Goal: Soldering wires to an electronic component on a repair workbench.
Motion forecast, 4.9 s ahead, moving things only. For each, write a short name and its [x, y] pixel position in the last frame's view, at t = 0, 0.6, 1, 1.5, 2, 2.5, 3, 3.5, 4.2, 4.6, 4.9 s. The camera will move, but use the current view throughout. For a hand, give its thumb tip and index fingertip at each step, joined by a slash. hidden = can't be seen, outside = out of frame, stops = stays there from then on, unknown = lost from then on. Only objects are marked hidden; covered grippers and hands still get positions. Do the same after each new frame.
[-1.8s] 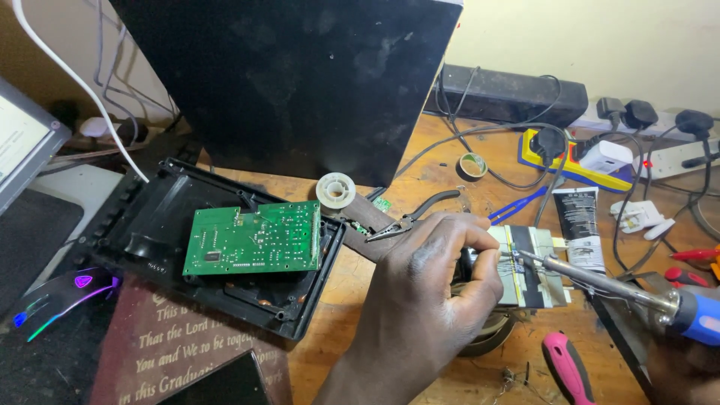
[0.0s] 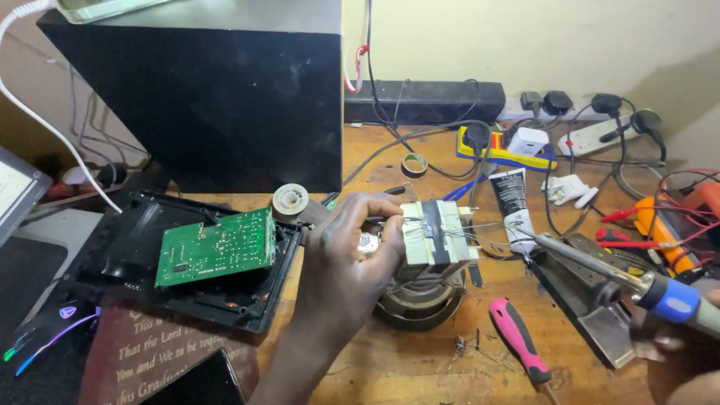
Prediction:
blue-handled soldering iron: [658, 294] [658, 304] [657, 299] [651, 299] [577, 282] [560, 270] [543, 275] [551, 268] [539, 260] stops
short piece of solder wire: [409, 219] [418, 226] [420, 225] [421, 227] [418, 234] [418, 229] [424, 225] [414, 229] stops
left hand: [395, 221]/[395, 222] [408, 227]/[408, 224] [407, 225]/[411, 224] [410, 225]/[410, 225] [406, 241]/[401, 243] [405, 232]/[407, 228] [405, 242]/[415, 228] [406, 242]/[397, 236] [409, 244]/[398, 231] stops
right hand: outside outside/[707, 313] [719, 333]/[695, 317] outside/[691, 309] [654, 305]/[636, 282] [596, 291]/[610, 273] [585, 298]/[593, 280] [605, 265]/[608, 264] [590, 250]/[597, 253] stops

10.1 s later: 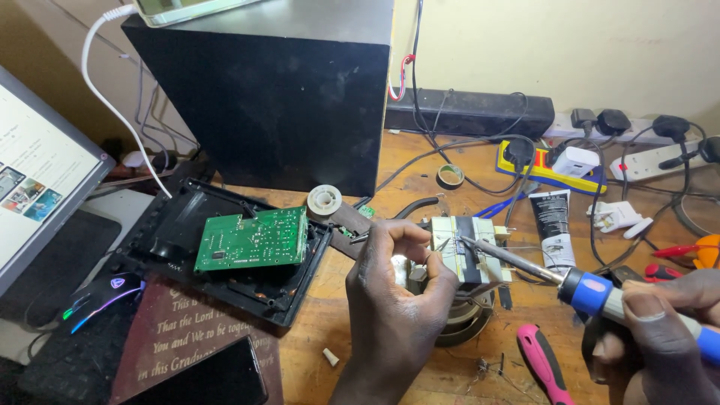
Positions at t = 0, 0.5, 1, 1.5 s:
right hand: [647, 289]/[651, 288] [637, 284]/[643, 292] [645, 281]/[651, 288] [632, 286]/[641, 290]

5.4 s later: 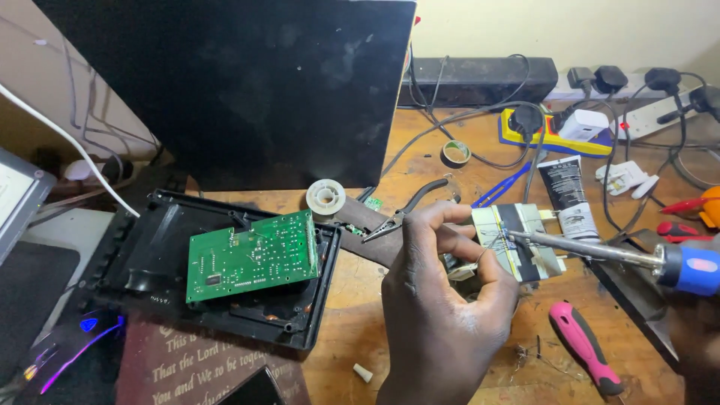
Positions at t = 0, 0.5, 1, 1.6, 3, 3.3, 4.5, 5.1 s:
blue-handled soldering iron: [675, 268] [671, 268] [688, 271] [719, 283] outside outside outside outside
left hand: [481, 260]/[463, 215] [484, 259]/[464, 212] [475, 266]/[449, 220] [505, 276]/[535, 242] [548, 282]/[556, 216] [542, 280]/[554, 214] [500, 284]/[509, 230] [529, 268]/[509, 214]
right hand: [660, 258]/[686, 257] [684, 258]/[694, 251] [625, 271]/[692, 265] outside outside outside outside outside

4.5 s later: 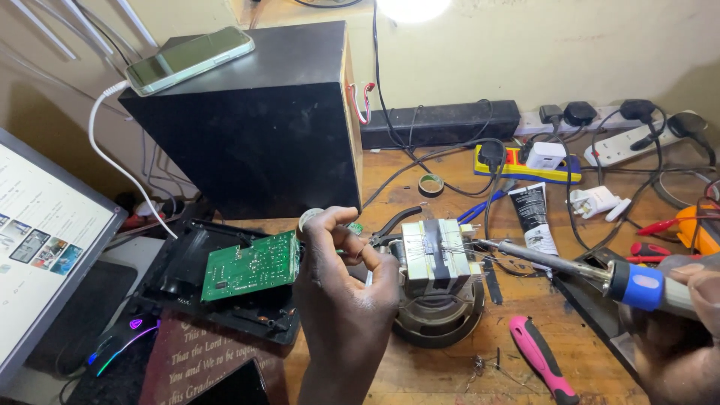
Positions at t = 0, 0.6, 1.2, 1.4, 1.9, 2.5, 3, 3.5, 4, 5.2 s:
blue-handled soldering iron: [630, 285] [556, 259] [636, 253] [660, 248] [703, 248] [671, 245] [666, 243] [666, 246] [707, 251] outside
left hand: [363, 258]/[353, 217] [390, 249]/[371, 211] [410, 319]/[402, 331] [435, 365]/[430, 376] [492, 386]/[481, 357] [464, 378]/[455, 368] [449, 372]/[449, 371] [455, 381]/[448, 382] [473, 390]/[463, 371] [471, 395]/[477, 381]
right hand: [700, 277]/[676, 288] [593, 275]/[603, 253] [682, 258]/[656, 267] [712, 247]/[700, 260] outside outside [713, 240]/outside [713, 240]/outside outside outside

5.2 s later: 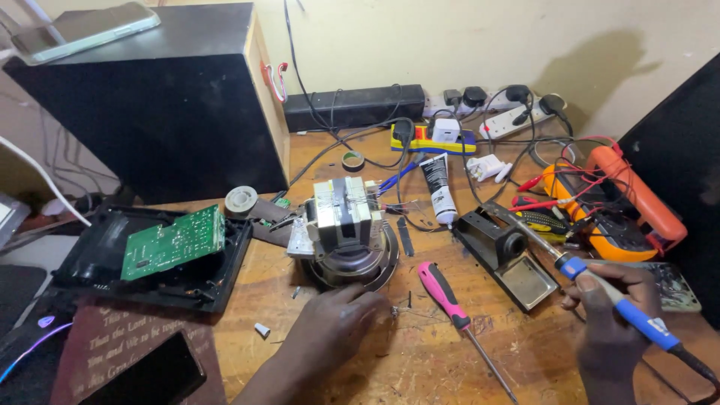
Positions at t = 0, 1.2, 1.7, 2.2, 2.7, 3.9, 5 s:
blue-handled soldering iron: [571, 268] [477, 187] [476, 183] [474, 185] [435, 134] [399, 210] [391, 222]
brown sandpaper sheet: [272, 220] [284, 232] [273, 233] [279, 168] [276, 144] [305, 170] [321, 152]
left hand: [378, 314]/[383, 302] [266, 222]/[280, 199] [251, 221]/[274, 210] [255, 175]/[266, 162] [255, 174]/[250, 167] [294, 189]/[293, 186] [304, 157]/[305, 148]
right hand: [588, 275]/[594, 271] [497, 191]/[503, 187] [497, 187]/[498, 182] [492, 186]/[495, 181] [407, 182]/[440, 139] [434, 240]/[423, 201] [405, 268]/[401, 242]

